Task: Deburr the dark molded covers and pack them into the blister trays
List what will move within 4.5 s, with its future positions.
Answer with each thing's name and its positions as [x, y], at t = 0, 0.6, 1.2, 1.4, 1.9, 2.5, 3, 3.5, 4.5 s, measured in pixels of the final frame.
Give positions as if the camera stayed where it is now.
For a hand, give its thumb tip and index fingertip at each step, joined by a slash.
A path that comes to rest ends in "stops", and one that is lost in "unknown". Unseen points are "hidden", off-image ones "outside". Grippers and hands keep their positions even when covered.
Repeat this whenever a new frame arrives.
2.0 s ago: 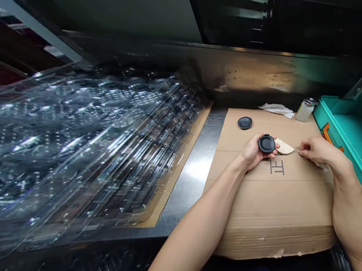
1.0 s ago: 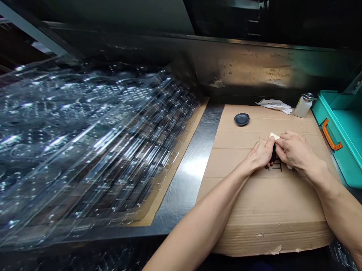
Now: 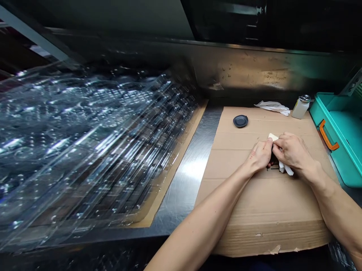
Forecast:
black round cover: [273, 155] [265, 145] [259, 139] [258, 137] [264, 135] [268, 138] [262, 152] [239, 122] [239, 121]
cream half-round sponge pad: [273, 138] [273, 138] [274, 139] [264, 136] [278, 134] [279, 134] [277, 136] [281, 138] hidden
small white cloth: [286, 168] [287, 161] [302, 158] [308, 156] stops
left hand: [273, 138]/[275, 156] [262, 135]/[273, 142] [254, 129]/[267, 133] [254, 127]/[266, 129] [277, 141]/[261, 117] [279, 145]/[263, 116] [268, 152]/[263, 141] [244, 125]/[237, 113] outside
right hand: [275, 145]/[279, 153] [284, 141]/[283, 148] [274, 143]/[272, 134] [266, 143]/[263, 135] [277, 140]/[276, 135] [277, 141]/[276, 136] [275, 141]/[275, 137] [270, 142]/[274, 140] [272, 147]/[268, 142]

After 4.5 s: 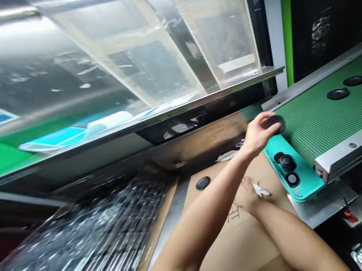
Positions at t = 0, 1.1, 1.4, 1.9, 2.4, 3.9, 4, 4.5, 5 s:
black round cover: [275, 124] [214, 195] [213, 195] [222, 189] [217, 190] [215, 195] [218, 192] [214, 192] [208, 190]
cream half-round sponge pad: hidden [204, 191] [210, 191] [209, 199] [204, 194] [198, 199] [200, 191] [211, 187] [212, 199]
left hand: [278, 126]/[273, 118] [210, 185]/[217, 176] [211, 187]/[217, 179] [212, 185]/[220, 179] [207, 183]/[216, 179] [213, 182]/[219, 181] [214, 183]/[219, 181] [206, 185]/[216, 182] [201, 186]/[207, 180]
right hand: [233, 192]/[230, 189] [214, 193]/[215, 189] [215, 199]/[215, 192] [219, 199]/[216, 191] [221, 186]/[220, 176] [216, 190]/[218, 183] [218, 184]/[221, 176] [227, 174]/[229, 172] [255, 184]/[258, 179]

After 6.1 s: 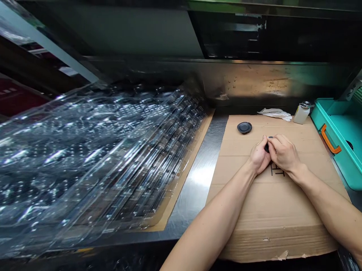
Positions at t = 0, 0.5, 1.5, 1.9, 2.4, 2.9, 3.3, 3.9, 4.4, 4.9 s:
black round cover: [268, 146] [266, 142] [267, 140] [266, 142] [263, 141] [259, 139] [264, 141] [265, 143] [267, 144] [270, 144]
cream half-round sponge pad: [289, 147] [289, 147] [289, 147] [289, 147] [289, 147] [280, 145] [271, 146] [276, 145] [271, 147] [275, 130]
small white cloth: hidden [276, 143] [271, 144] [269, 144] [286, 134] [307, 148] stops
left hand: [265, 135]/[272, 137] [261, 133]/[270, 133] [263, 136]/[273, 135] [260, 134]/[270, 133] [254, 133]/[265, 132] [251, 131]/[260, 130] [259, 133]/[270, 134] [260, 134]/[272, 136] [265, 136]/[272, 139] [263, 135]/[272, 136]
right hand: [269, 143]/[267, 145] [275, 147]/[274, 150] [269, 146]/[266, 149] [269, 148]/[266, 151] [287, 136]/[284, 136] [279, 151]/[278, 142] [270, 155]/[265, 142] [275, 153]/[271, 139] [270, 151]/[267, 146] [272, 139]/[276, 135]

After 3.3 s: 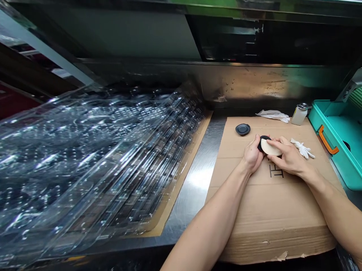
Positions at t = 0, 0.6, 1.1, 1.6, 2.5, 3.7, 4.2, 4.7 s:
black round cover: [263, 143] [264, 145] [266, 146] [268, 146] [262, 144] [265, 147] [270, 146] [274, 148]
cream half-round sponge pad: [270, 148] [273, 147] [268, 149] [273, 132] [286, 134] [282, 136] [281, 142] hidden
left hand: [258, 135]/[269, 136] [259, 136]/[270, 138] [263, 137]/[270, 141] [261, 136]/[271, 138] [254, 135]/[266, 136] [258, 136]/[270, 138] [283, 153]/[269, 127] [285, 153]/[277, 136]
right hand: [269, 156]/[264, 144] [274, 154]/[269, 140] [269, 153]/[266, 148] [271, 141]/[275, 136] [286, 132]/[288, 129] [284, 134]/[285, 129] [279, 142]/[278, 139] [278, 143]/[278, 140]

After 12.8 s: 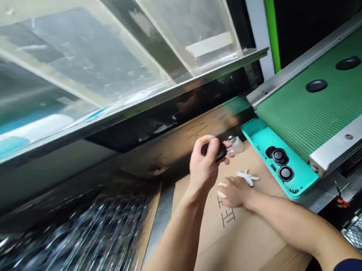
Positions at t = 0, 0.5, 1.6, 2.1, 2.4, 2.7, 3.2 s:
black round cover: [214, 151] [205, 192] [202, 194] [205, 194] [206, 195] [209, 195] [201, 199]
cream half-round sponge pad: [222, 192] [211, 190] [213, 195] [209, 197] [211, 187] [220, 175] [228, 175]
left hand: [216, 138]/[221, 140] [203, 186]/[213, 178] [201, 185]/[210, 178] [205, 185]/[212, 183] [205, 186]/[212, 181] [206, 187]/[214, 183] [201, 192]/[211, 182]
right hand: [222, 198]/[223, 190] [208, 199]/[210, 186] [210, 193]/[212, 187] [211, 187]/[214, 183] [211, 185]/[216, 180] [219, 174]/[224, 170] [226, 172]/[231, 169]

